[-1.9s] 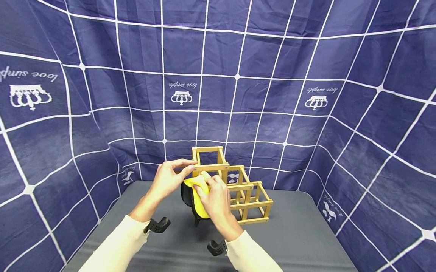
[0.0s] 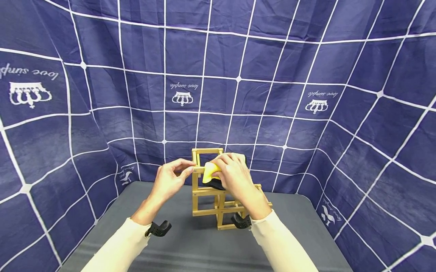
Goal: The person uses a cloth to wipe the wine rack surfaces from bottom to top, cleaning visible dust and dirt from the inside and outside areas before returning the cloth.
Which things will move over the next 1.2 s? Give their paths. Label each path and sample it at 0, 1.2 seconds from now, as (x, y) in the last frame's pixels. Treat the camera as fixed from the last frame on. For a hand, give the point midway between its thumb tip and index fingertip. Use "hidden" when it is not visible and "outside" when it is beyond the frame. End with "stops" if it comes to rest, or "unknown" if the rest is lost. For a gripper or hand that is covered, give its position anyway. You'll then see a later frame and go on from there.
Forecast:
yellow and black cleaning cloth: (213, 175) (240, 187)
right hand: (207, 170) (240, 184)

